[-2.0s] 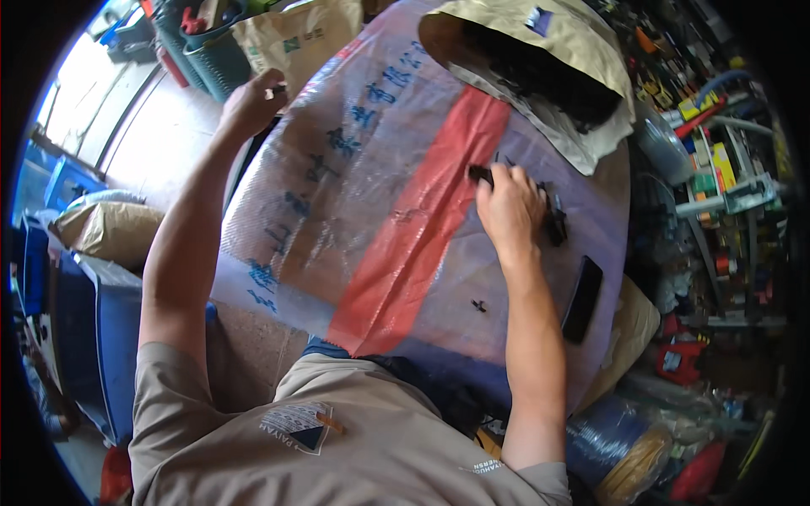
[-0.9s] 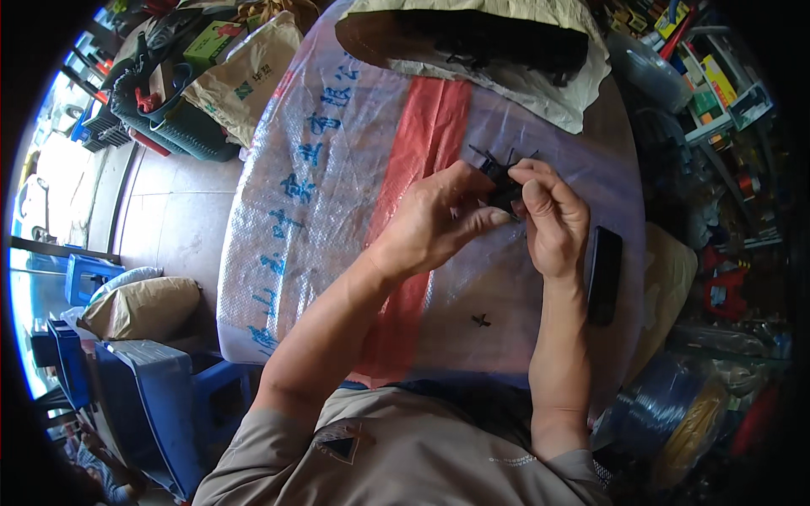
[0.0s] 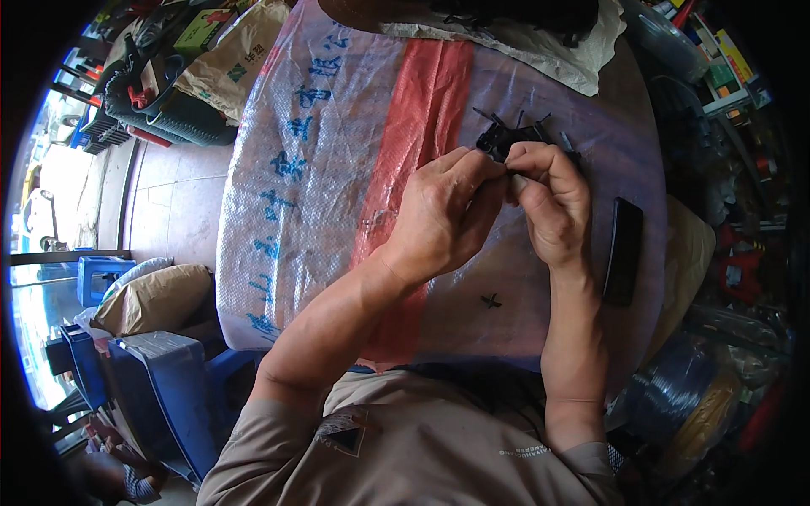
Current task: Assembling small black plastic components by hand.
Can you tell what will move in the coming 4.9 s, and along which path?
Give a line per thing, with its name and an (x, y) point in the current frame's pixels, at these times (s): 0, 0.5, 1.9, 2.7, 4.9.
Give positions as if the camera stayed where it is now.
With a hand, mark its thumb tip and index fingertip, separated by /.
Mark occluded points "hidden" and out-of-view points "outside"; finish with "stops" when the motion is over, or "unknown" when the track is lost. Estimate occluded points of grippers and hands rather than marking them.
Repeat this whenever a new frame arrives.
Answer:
small black plastic component: hidden hidden (474, 170) (502, 171) hidden
left hand: (498, 187)/(502, 175) (496, 174)/(503, 153) (415, 118)/(427, 117) (501, 184)/(496, 169) (416, 118)/(429, 122)
right hand: (517, 180)/(513, 165) (520, 181)/(513, 159) (476, 185)/(481, 169) (517, 179)/(507, 158) (550, 177)/(556, 165)

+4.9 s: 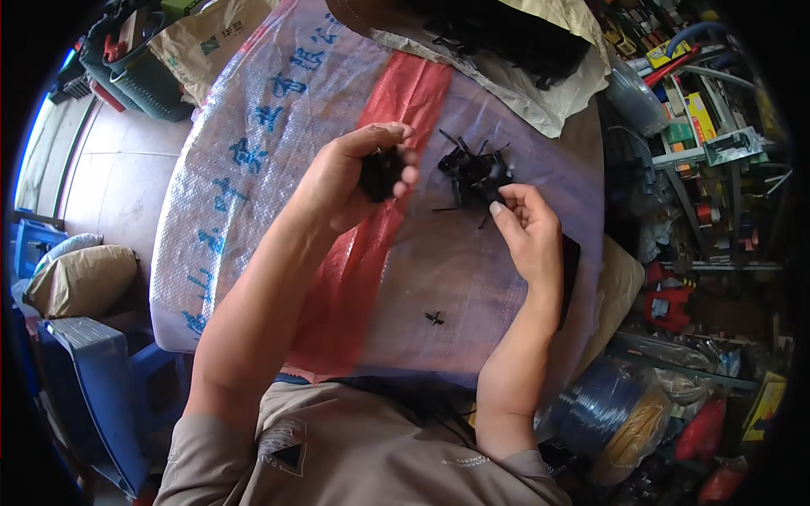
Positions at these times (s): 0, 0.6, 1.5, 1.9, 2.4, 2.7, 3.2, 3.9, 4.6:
small black plastic component: (495, 195) (483, 205) (472, 209) (468, 235) (452, 227) hidden hidden hidden hidden
small black plastic component: hidden hidden hidden hidden hidden (486, 192) (500, 197) (485, 185) (470, 191)
bunch of black plastic components: (380, 173) (433, 205) (419, 243) (439, 238) (416, 210) (402, 193) (405, 210) (418, 186) (434, 204)
left hand: (394, 130)/(404, 137) (480, 232)/(466, 194) (461, 211)/(456, 209) (462, 253)/(474, 216) (454, 246)/(457, 219) (418, 146)/(433, 152) (431, 167)/(446, 164) (469, 200)/(457, 168) (465, 201)/(464, 196)
right hand: (502, 206)/(509, 195) (508, 204)/(500, 192) (479, 216)/(477, 206) (482, 243)/(478, 244) (466, 240)/(459, 236) (485, 197)/(493, 176) (524, 194)/(516, 177) (516, 192)/(510, 176) (484, 198)/(478, 183)

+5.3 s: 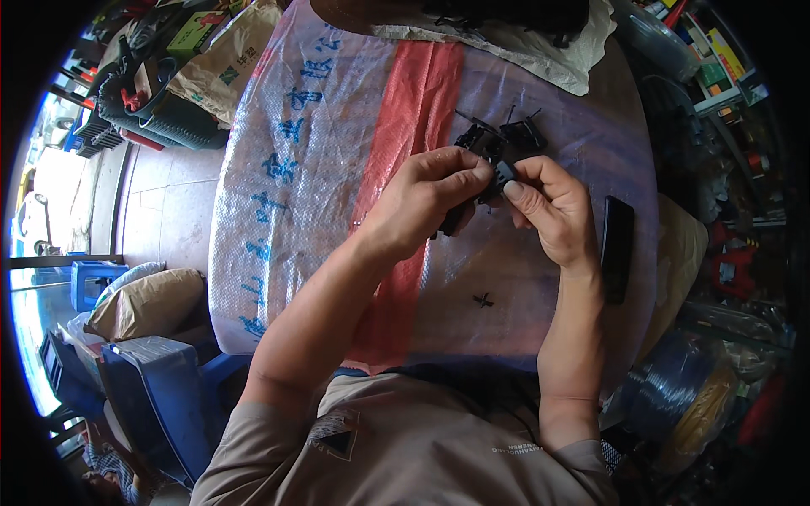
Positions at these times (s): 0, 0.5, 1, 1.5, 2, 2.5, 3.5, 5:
small black plastic component: (501, 176) (482, 207) hidden hidden hidden hidden hidden hidden
small black plastic component: hidden hidden (509, 147) (536, 158) (536, 158) (536, 156) (520, 187) hidden
bunch of black plastic components: (453, 218) (421, 187) (391, 158) (280, 93) hidden hidden hidden hidden
left hand: (485, 170)/(492, 178) (490, 223)/(495, 195) (389, 110)/(408, 112) (294, 59)/(302, 71) (367, 104)/(360, 86) (525, 174)/(530, 153) (513, 197)/(516, 181) (498, 177)/(495, 169)
right hand: (511, 185)/(506, 179) (503, 223)/(496, 218) (508, 170)/(512, 135) (550, 162)/(543, 145) (554, 163)/(545, 144) (556, 165)/(545, 146) (528, 194)/(525, 196) (516, 172)/(508, 157)

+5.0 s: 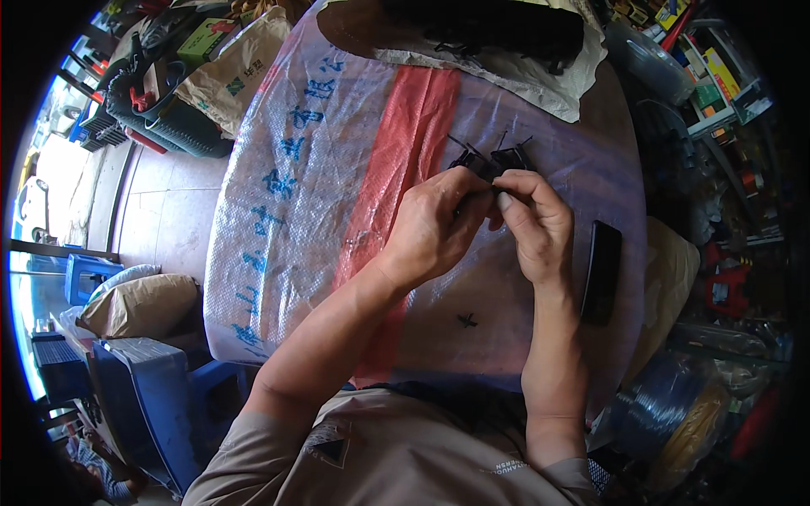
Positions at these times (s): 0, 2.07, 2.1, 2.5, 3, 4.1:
bunch of black plastic components: hidden (462, 200) (465, 203) hidden hidden (412, 182)
left hand: (485, 201)/(483, 194) (499, 209)/(494, 168) (502, 216)/(497, 171) (486, 200)/(481, 196) (488, 202)/(486, 198) (406, 136)/(440, 138)
right hand: (503, 196)/(496, 182) (536, 175)/(527, 182) (533, 175)/(525, 185) (508, 191)/(500, 183) (506, 201)/(499, 193) (492, 204)/(494, 179)

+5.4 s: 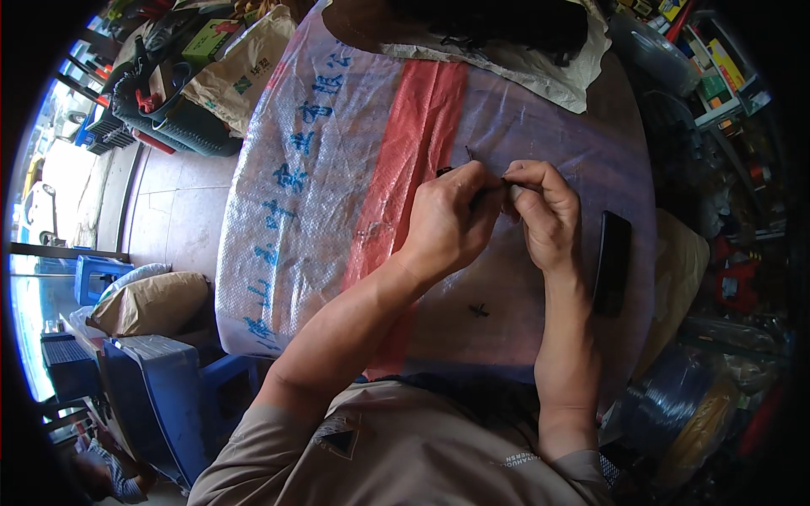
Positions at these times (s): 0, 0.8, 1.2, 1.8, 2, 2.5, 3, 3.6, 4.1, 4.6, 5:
small black plastic component: (502, 182) (481, 199) hidden hidden hidden hidden hidden hidden hidden hidden hidden
small black plastic component: hidden hidden hidden (473, 157) (496, 180) (484, 197) hidden hidden hidden hidden hidden
small black plastic component: hidden hidden hidden hidden hidden hidden (476, 167) (495, 190) (502, 181) stops
bunch of black plastic components: (477, 199) (423, 176) (395, 165) (446, 197) (445, 198) (443, 202) (441, 206) (457, 233) (467, 189) stops
left hand: (497, 195)/(494, 187) (492, 214)/(491, 187) (377, 108)/(401, 124) (465, 161)/(466, 153) (489, 194)/(490, 182) (488, 218)/(491, 199) (455, 152)/(489, 154) (490, 193)/(505, 179) (499, 190)/(500, 181) (493, 186)/(496, 183) (493, 182)/(499, 184)
right hand: (515, 187)/(509, 177) (499, 208)/(492, 203) (477, 197)/(497, 179) (505, 195)/(495, 192) (505, 189)/(505, 183) (502, 205)/(500, 209) (510, 196)/(503, 188) (515, 190)/(500, 190) (514, 183)/(507, 177) stops

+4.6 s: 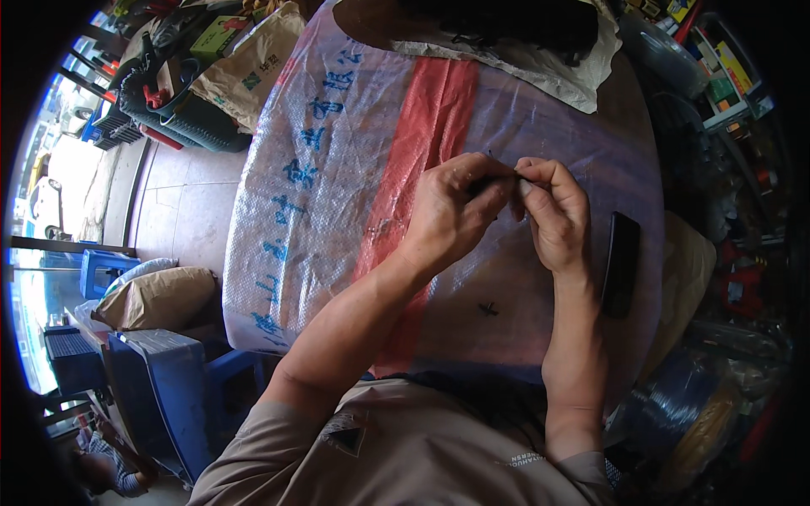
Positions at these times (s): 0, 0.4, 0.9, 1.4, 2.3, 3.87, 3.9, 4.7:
small black plastic component: hidden hidden (487, 189) (536, 183) (562, 191) (521, 183) (521, 181) (220, 98)
bunch of black plastic components: (478, 187) (475, 185) (430, 163) (242, 111) hidden hidden hidden hidden
left hand: (505, 184)/(508, 182) (505, 181)/(510, 183) (412, 113)/(439, 115) (221, 75)/(232, 73) (552, 206)/(542, 189) (514, 196)/(517, 185) (514, 197)/(516, 184) (223, 106)/(213, 90)
right hand: (527, 183)/(521, 174) (525, 184)/(517, 172) (489, 195)/(490, 171) (539, 169)/(538, 165) (570, 155)/(551, 167) (529, 189)/(520, 191) (529, 190)/(520, 192) (527, 182)/(523, 173)

